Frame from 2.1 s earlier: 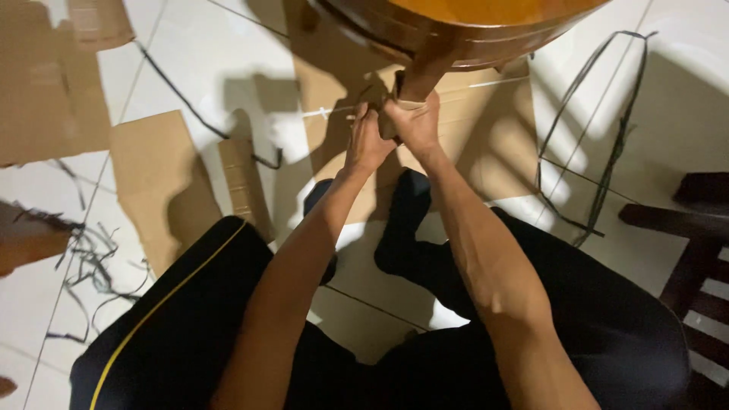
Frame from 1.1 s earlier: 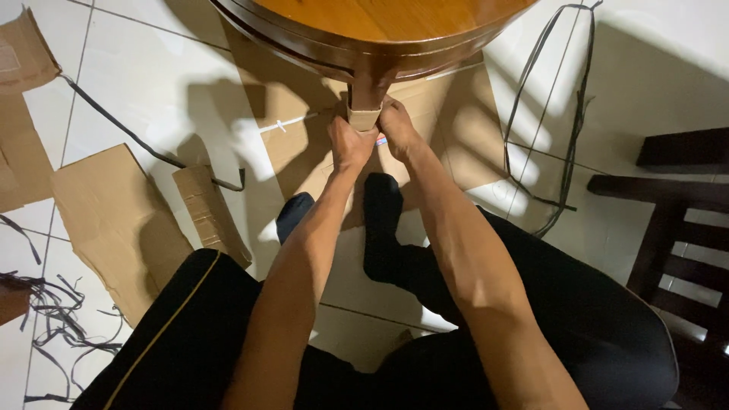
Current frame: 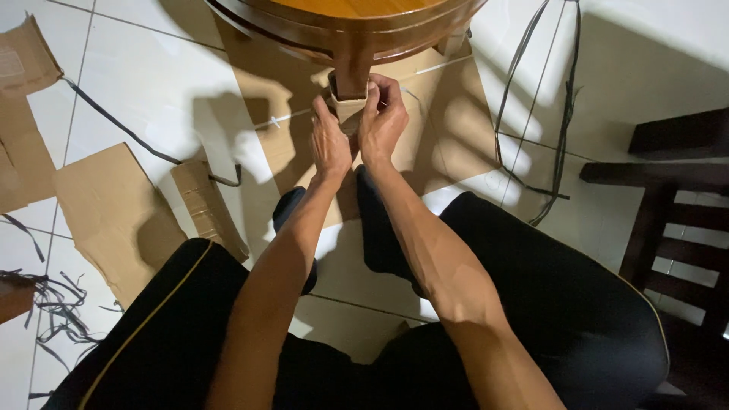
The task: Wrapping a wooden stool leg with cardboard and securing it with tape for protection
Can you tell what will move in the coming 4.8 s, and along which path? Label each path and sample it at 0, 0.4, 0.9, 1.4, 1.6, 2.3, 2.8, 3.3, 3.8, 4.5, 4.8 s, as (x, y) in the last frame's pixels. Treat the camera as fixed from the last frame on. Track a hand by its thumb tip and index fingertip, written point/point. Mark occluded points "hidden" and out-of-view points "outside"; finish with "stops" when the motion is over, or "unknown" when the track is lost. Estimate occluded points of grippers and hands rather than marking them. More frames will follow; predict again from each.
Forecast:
thin black tying strip: (410, 95) (410, 95) (410, 95) (395, 135) (394, 137) (388, 114) (372, 108) (327, 123) (365, 145) (356, 146) (354, 141)
left hand: (334, 117)/(324, 99) (336, 109)/(328, 91) (331, 126)/(316, 97) (346, 119)/(332, 93) (354, 118)/(333, 92) (356, 120)/(340, 106) (356, 119)/(339, 89) (319, 128)/(322, 119) (354, 134)/(359, 138) (369, 167)/(372, 150) (346, 126)/(350, 120)
right hand: (373, 88)/(369, 81) (342, 117)/(356, 78) (336, 112)/(350, 75) (341, 111)/(366, 87) (351, 114)/(367, 90) (358, 115)/(361, 82) (357, 122)/(348, 85) (363, 117)/(357, 79) (375, 109)/(373, 117) (363, 128)/(358, 134) (363, 125)/(358, 133)

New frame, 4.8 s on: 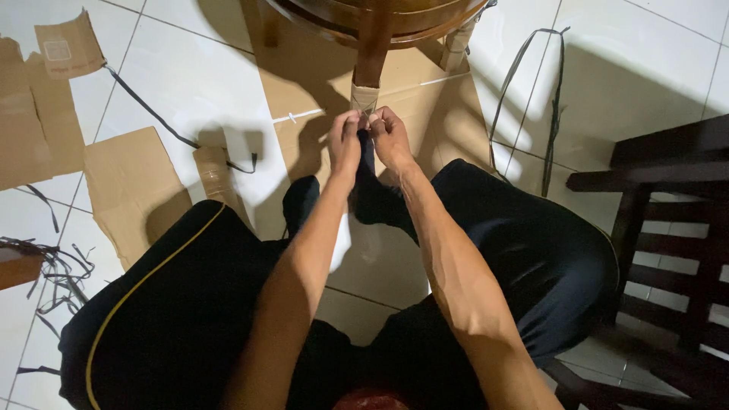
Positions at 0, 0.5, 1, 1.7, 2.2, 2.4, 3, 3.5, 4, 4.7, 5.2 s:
left hand: (356, 116)/(360, 112) (366, 101)/(374, 103) (365, 106)/(367, 100) (364, 105)/(364, 110) (369, 103)/(367, 107) (367, 102)/(365, 106) (364, 107)/(362, 111) (361, 109)/(359, 117) (370, 113)/(366, 113) (372, 113)/(366, 113) (373, 111)/(372, 111)
right hand: (371, 117)/(366, 124) (371, 114)/(368, 122) (378, 113)/(379, 111) (378, 123)/(375, 127) (392, 109)/(388, 111) (390, 111)/(386, 115) (372, 129)/(371, 134) (375, 113)/(377, 121) (369, 96)/(370, 108) (369, 99)/(368, 105) (381, 100)/(383, 106)

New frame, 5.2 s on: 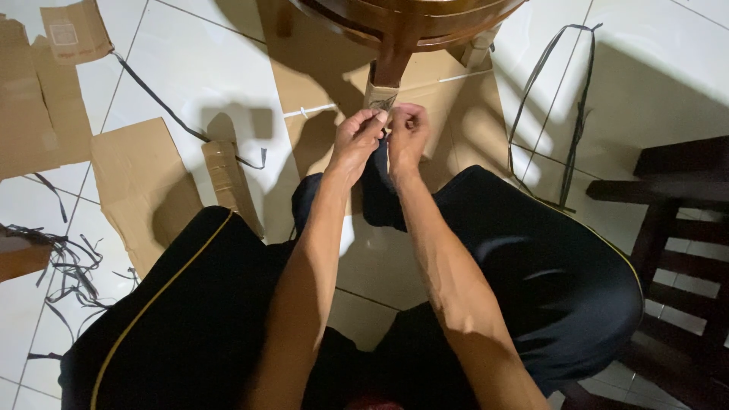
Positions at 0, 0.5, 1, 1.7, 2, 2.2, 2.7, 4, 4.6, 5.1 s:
thin black tying strip: (384, 108) (381, 106) (381, 107) (368, 117) (374, 115) (374, 117) (368, 125) (371, 110) (368, 120) (373, 118)
left hand: (386, 113)/(385, 112) (382, 112)/(383, 111) (379, 114)/(378, 115) (362, 109)/(362, 112) (367, 110)/(364, 109) (368, 117)/(365, 121) (354, 104)/(356, 110) (350, 109)/(353, 117) (353, 107)/(354, 116) (371, 116)/(369, 119)
right hand: (395, 102)/(397, 108) (378, 106)/(385, 108) (389, 118)/(388, 115) (376, 141)/(374, 146) (388, 139)/(385, 144) (385, 145)/(379, 150) (380, 154)/(375, 160) (399, 143)/(390, 145) (380, 149)/(373, 154) (384, 131)/(381, 137)

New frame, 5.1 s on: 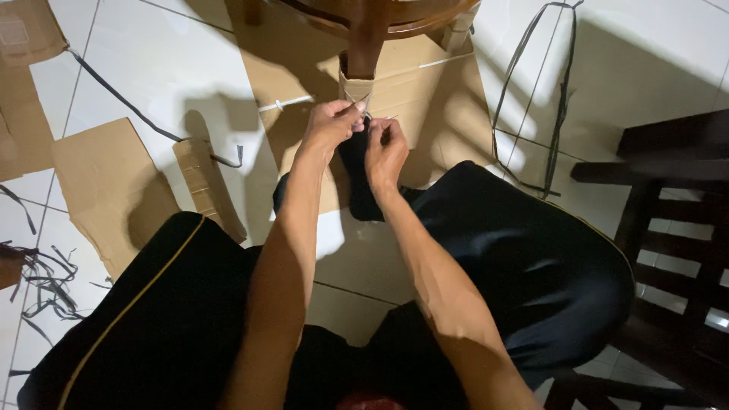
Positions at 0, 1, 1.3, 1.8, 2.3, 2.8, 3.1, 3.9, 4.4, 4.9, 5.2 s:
thin black tying strip: (362, 108) (359, 99) (361, 101) (368, 103) (368, 108) (377, 93) stops
left hand: (361, 106)/(359, 110) (357, 106)/(361, 97) (358, 107)/(367, 103) (368, 114)/(365, 106) (341, 113)/(347, 109) (346, 106)/(354, 100) (359, 106)/(358, 99) (361, 104)/(359, 103) (360, 102)/(362, 100) (370, 98)/(367, 100) (367, 97)/(367, 95)
right hand: (375, 122)/(372, 129) (363, 97)/(366, 99) (360, 104)/(362, 102) (383, 106)/(382, 109) (419, 86)/(416, 86) (410, 59)/(416, 56) (410, 53)/(413, 55) (384, 85)/(383, 76) (382, 97)/(384, 90) (389, 91)/(391, 84) (385, 85)/(389, 90)

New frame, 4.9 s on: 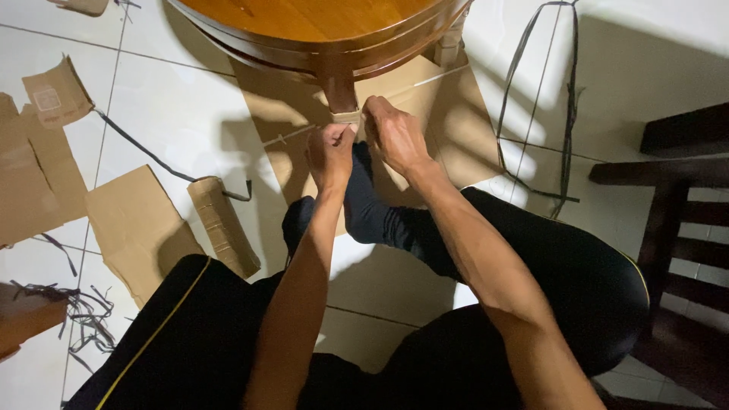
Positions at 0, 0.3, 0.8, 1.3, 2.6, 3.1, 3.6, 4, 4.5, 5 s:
thin black tying strip: (357, 121) (356, 125) (355, 135) (352, 129) (356, 128) (354, 129) (362, 127) (363, 136) stops
left hand: (353, 131)/(351, 133) (351, 130)/(350, 128) (348, 129)/(348, 130) (348, 129)/(349, 132) (352, 137)/(348, 134) (351, 142)/(350, 137) (343, 138)/(339, 135) (335, 164)/(326, 154) (328, 247)/(318, 238) (274, 291)/(263, 291)
right hand: (370, 124)/(370, 117) (364, 120)/(369, 124) (358, 143)/(357, 147) (356, 137)/(354, 139) (361, 130)/(355, 136) (358, 129)/(357, 138) (379, 117)/(376, 123) (369, 172)/(368, 178) (346, 235)/(339, 223) (332, 296)/(327, 289)

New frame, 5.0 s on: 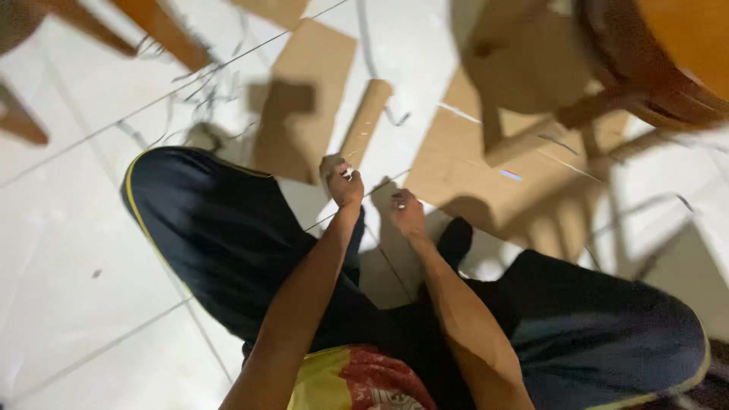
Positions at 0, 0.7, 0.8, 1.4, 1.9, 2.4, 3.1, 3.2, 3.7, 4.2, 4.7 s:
thin black tying strip: hidden hidden hidden (228, 76) (229, 46) (262, 100) (295, 96) (304, 114) (393, 147) (446, 147) (515, 204)
left hand: (353, 168)/(346, 161) (237, 129)/(234, 125) (242, 126)/(241, 121) (235, 89)/(235, 86) (218, 54)/(226, 54) (225, 79)/(246, 85) (274, 70)/(266, 84) (300, 81)/(297, 94) (397, 142)/(406, 141) (427, 105)/(436, 111) (480, 141)/(478, 109)
right hand: (395, 204)/(394, 198) (368, 222)/(378, 204) (366, 221)/(376, 204) (371, 220)/(373, 206) (387, 199)/(383, 186) (386, 179)/(383, 172) (385, 179)/(381, 176) (383, 175)/(378, 170) (391, 163)/(395, 164) (463, 164)/(456, 165) (511, 204)/(511, 202)

